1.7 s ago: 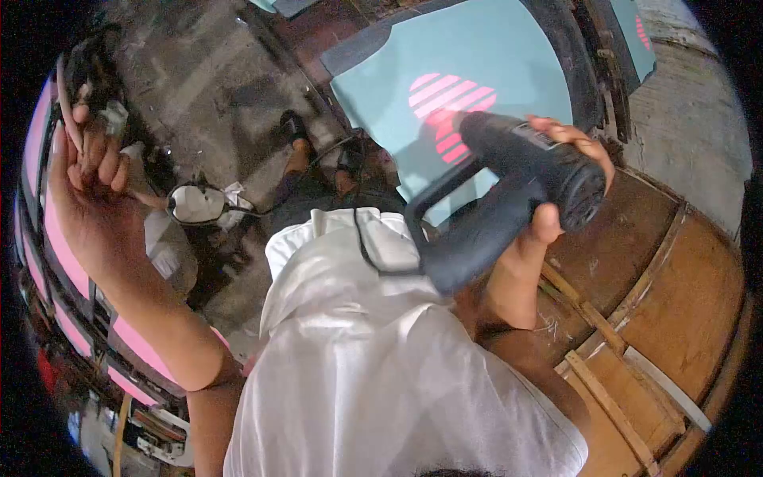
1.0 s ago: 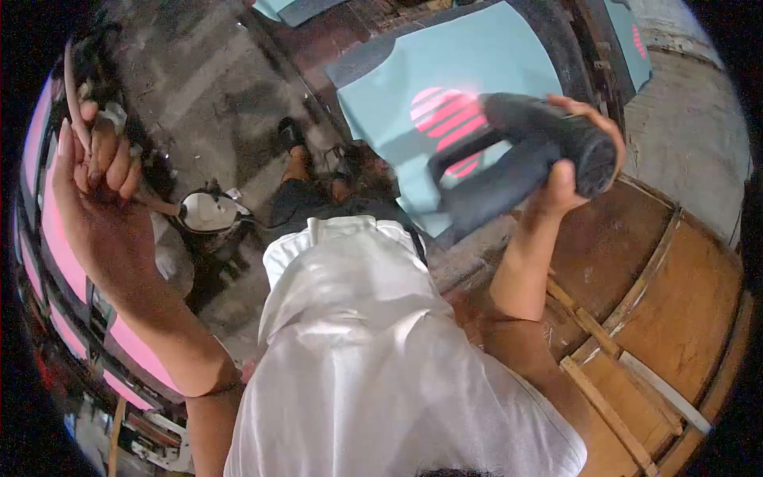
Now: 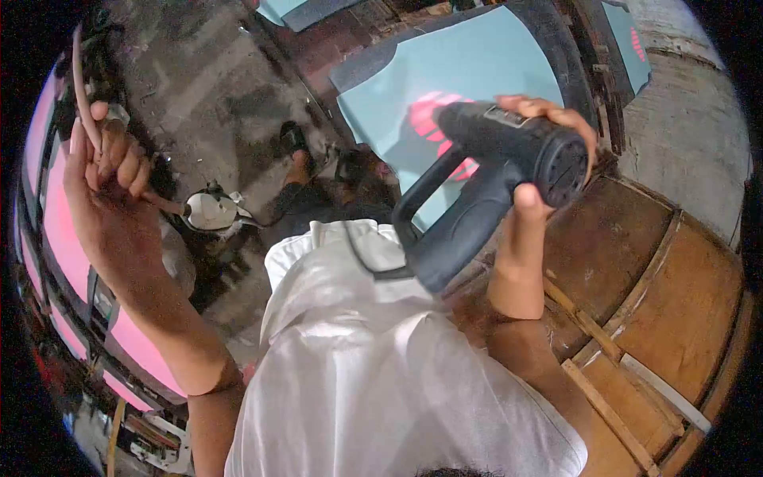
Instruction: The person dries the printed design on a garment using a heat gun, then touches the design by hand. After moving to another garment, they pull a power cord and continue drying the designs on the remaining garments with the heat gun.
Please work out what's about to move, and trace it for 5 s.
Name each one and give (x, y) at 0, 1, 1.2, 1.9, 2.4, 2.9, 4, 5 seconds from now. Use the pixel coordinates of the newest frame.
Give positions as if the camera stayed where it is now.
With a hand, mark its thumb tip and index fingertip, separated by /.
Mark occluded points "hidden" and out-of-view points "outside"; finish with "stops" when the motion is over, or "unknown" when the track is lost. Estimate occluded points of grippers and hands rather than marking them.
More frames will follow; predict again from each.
black heat gun: (501, 173) (492, 126) (475, 132) (537, 257) (504, 200) (441, 73) (486, 86) (527, 102)
pinkish extension cord with white socket: (95, 141) (101, 134) (101, 136) (159, 18) outside outside outside outside
left hand: (78, 136)/(108, 99) (85, 125)/(111, 95) (83, 126)/(107, 97) (142, 14)/outside outside outside outside outside
right hand: (536, 177)/(574, 110) (510, 146)/(557, 86) (495, 170)/(540, 92) (555, 273)/(588, 253) (525, 219)/(570, 238) (438, 101)/(531, 131) (527, 105)/(564, 152) (553, 105)/(585, 151)

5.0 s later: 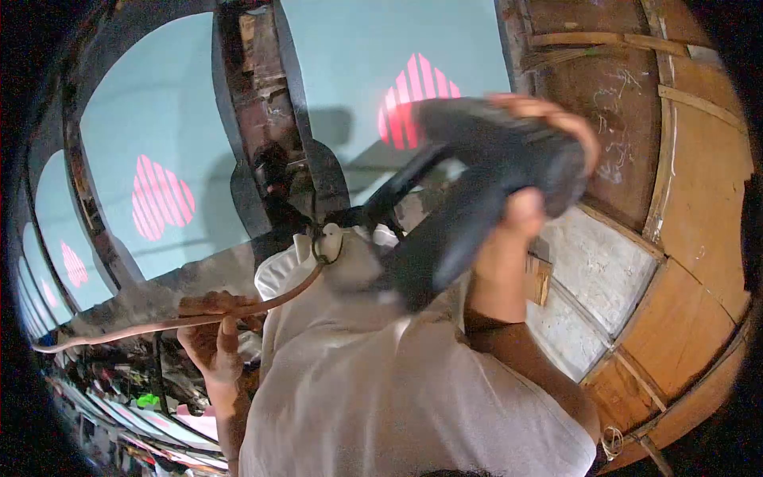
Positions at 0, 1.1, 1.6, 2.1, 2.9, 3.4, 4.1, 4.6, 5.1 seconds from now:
black heat gun: (491, 173) (481, 121) (487, 103) (466, 95) (487, 197) (508, 216) (430, 209) (435, 216) (479, 118)
pinkish extension cord with white socket: (212, 317) (201, 311) (198, 306) (198, 305) (202, 313) (208, 315) (204, 326) (210, 327) (218, 327)
left hand: (229, 317)/(215, 293) (222, 306)/(208, 292) (223, 305)/(209, 290) (228, 307)/(216, 292) (230, 311)/(219, 297) (238, 314)/(226, 299) (234, 323)/(224, 309) stops
right hand: (520, 189)/(562, 115) (545, 119)/(561, 46) (548, 97)/(571, 35) (520, 82)/(556, 22) (531, 214)/(569, 133) (534, 254)/(572, 182) (462, 230)/(532, 122) (495, 229)/(538, 121) (511, 145)/(537, 51)

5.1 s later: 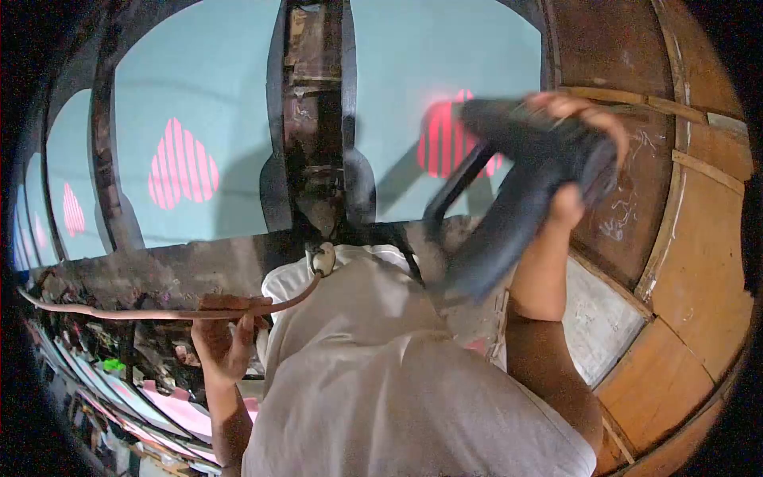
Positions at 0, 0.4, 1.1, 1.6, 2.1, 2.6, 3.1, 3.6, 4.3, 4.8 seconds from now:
black heat gun: (531, 167) (545, 182) (567, 172) (508, 278) (253, 362) (135, 299) (144, 304) (116, 277) (119, 274) (112, 296)
pinkish extension cord with white socket: (224, 314) (222, 310) (219, 310) (208, 298) (132, 333) (110, 354) (110, 373) (107, 372) (110, 366) (120, 373)
left hand: (247, 316)/(237, 300) (245, 309)/(238, 294) (239, 310)/(230, 294) (224, 300)/(217, 288) (128, 333)/(123, 309) (97, 357)/(102, 339) (93, 373)/(92, 360) (92, 374)/(98, 373) (95, 368)/(106, 370) (101, 374)/(111, 372)
right hand: (553, 195)/(588, 119) (576, 202)/(608, 149) (598, 185)/(636, 135) (531, 305)/(580, 233) (284, 415)/(322, 331) (119, 315)/(112, 239) (131, 310)/(122, 225) (102, 305)/(91, 204) (106, 296)/(96, 197) (107, 314)/(83, 224)

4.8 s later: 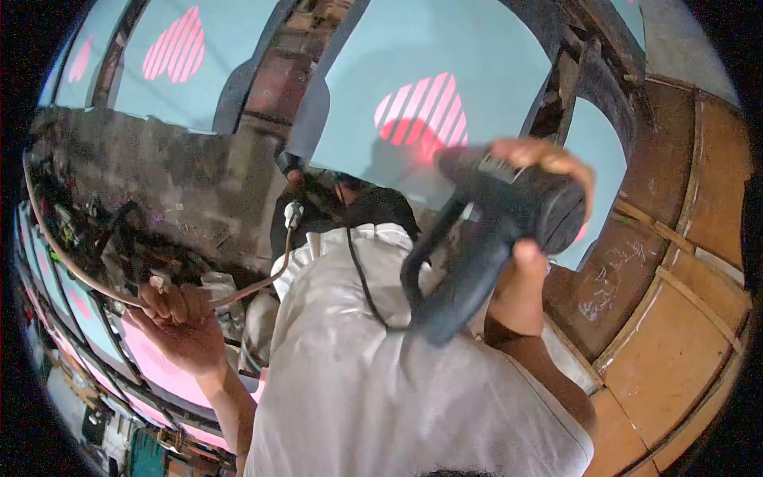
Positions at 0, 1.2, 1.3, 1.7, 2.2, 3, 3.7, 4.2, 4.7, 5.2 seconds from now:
black heat gun: (498, 217) (510, 93) (506, 147) (501, 171) (489, 125) (495, 140) (433, 190) (420, 164) (416, 177) (394, 190)
left hand: (127, 302)/(155, 306) (150, 310)/(165, 298) (145, 305)/(166, 307) (147, 302)/(173, 312) (149, 311)/(171, 312) (149, 315)/(176, 320) (151, 311)/(177, 313) (150, 314)/(177, 312) (151, 314)/(174, 306) (133, 312)/(156, 292)
right hand: (523, 238)/(565, 148) (549, 113)/(580, 60) (539, 152)/(564, 84) (524, 185)/(558, 109) (524, 146)/(548, 63) (529, 143)/(555, 71) (460, 227)/(477, 108) (443, 175)/(468, 69) (451, 173)/(481, 70) (425, 187)/(468, 68)

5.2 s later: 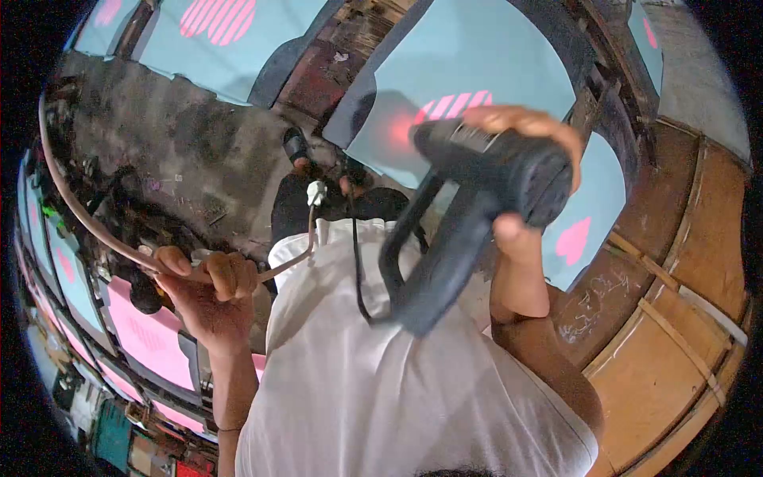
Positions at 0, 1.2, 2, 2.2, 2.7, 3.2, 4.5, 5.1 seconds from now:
black heat gun: (479, 193) (420, 174) (460, 178) (530, 221) (550, 199) (545, 154) (562, 165) (517, 187)
pinkish extension cord with white socket: (197, 277) (135, 121) (172, 104) (182, 104) (191, 109) (216, 94) (176, 102) (157, 116)
left hand: (149, 283)/(181, 262) (147, 131)/(174, 148) (186, 118)/(206, 139) (194, 121)/(215, 145) (213, 134)/(223, 150) (239, 112)/(253, 131) (198, 122)/(221, 144) (171, 147)/(199, 157)
right hand: (516, 196)/(551, 105) (455, 210)/(536, 201) (495, 233)/(546, 203) (553, 240)/(575, 238) (572, 218)/(593, 219) (577, 180)/(601, 179) (578, 181)/(600, 187) (547, 223)/(575, 213)

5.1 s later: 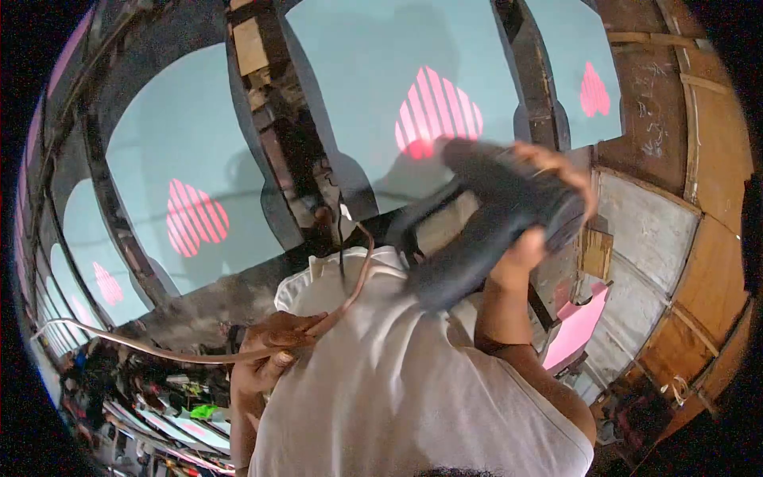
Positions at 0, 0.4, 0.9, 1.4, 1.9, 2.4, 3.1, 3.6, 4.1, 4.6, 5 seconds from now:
black heat gun: (501, 209) (473, 174) (459, 127) (447, 194) (460, 223) (441, 202) (547, 129) (550, 292) (401, 445) (182, 362) (176, 289)
pinkish extension cord with white socket: (262, 352) (259, 358) (258, 351) (256, 350) (242, 365) (263, 377) (285, 389) (220, 399) (162, 442) (173, 463) outside
left hand: (291, 360)/(304, 338) (287, 361)/(299, 342) (286, 353)/(296, 334) (283, 354)/(295, 336) (268, 369)/(280, 350) (268, 379)/(283, 360) (270, 396)/(291, 378) (209, 398)/(208, 381) (150, 440)/(157, 436) (179, 473)/(149, 456) outside/(197, 476)
right hand: (535, 242)/(564, 166) (494, 210)/(542, 129) (491, 134)/(522, 71) (492, 189)/(522, 102) (493, 238)/(540, 164) (462, 175)/(489, 92) (560, 110)/(588, 64) (580, 300)/(635, 267) outside/(471, 469) (174, 391)/(144, 345) (158, 307)/(137, 227)

